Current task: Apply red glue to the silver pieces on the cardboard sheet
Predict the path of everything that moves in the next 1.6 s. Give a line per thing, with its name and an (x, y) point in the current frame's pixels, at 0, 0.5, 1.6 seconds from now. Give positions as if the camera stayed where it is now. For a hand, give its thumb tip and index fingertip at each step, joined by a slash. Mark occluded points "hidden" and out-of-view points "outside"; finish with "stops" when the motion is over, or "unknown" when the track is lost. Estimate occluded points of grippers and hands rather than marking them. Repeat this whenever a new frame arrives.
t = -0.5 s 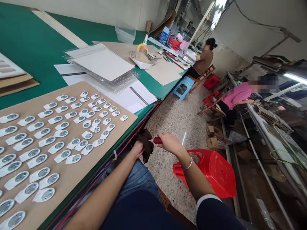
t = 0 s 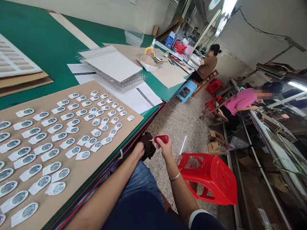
red glue squeeze bottle: (162, 139) (176, 135) (189, 127)
dark brown cloth: (148, 144) (152, 144) (145, 87)
left hand: (138, 136)/(141, 135) (141, 136)/(145, 135) (123, 45)/(135, 62)
right hand: (150, 139)/(150, 137) (166, 132)/(165, 133) (191, 128)/(181, 128)

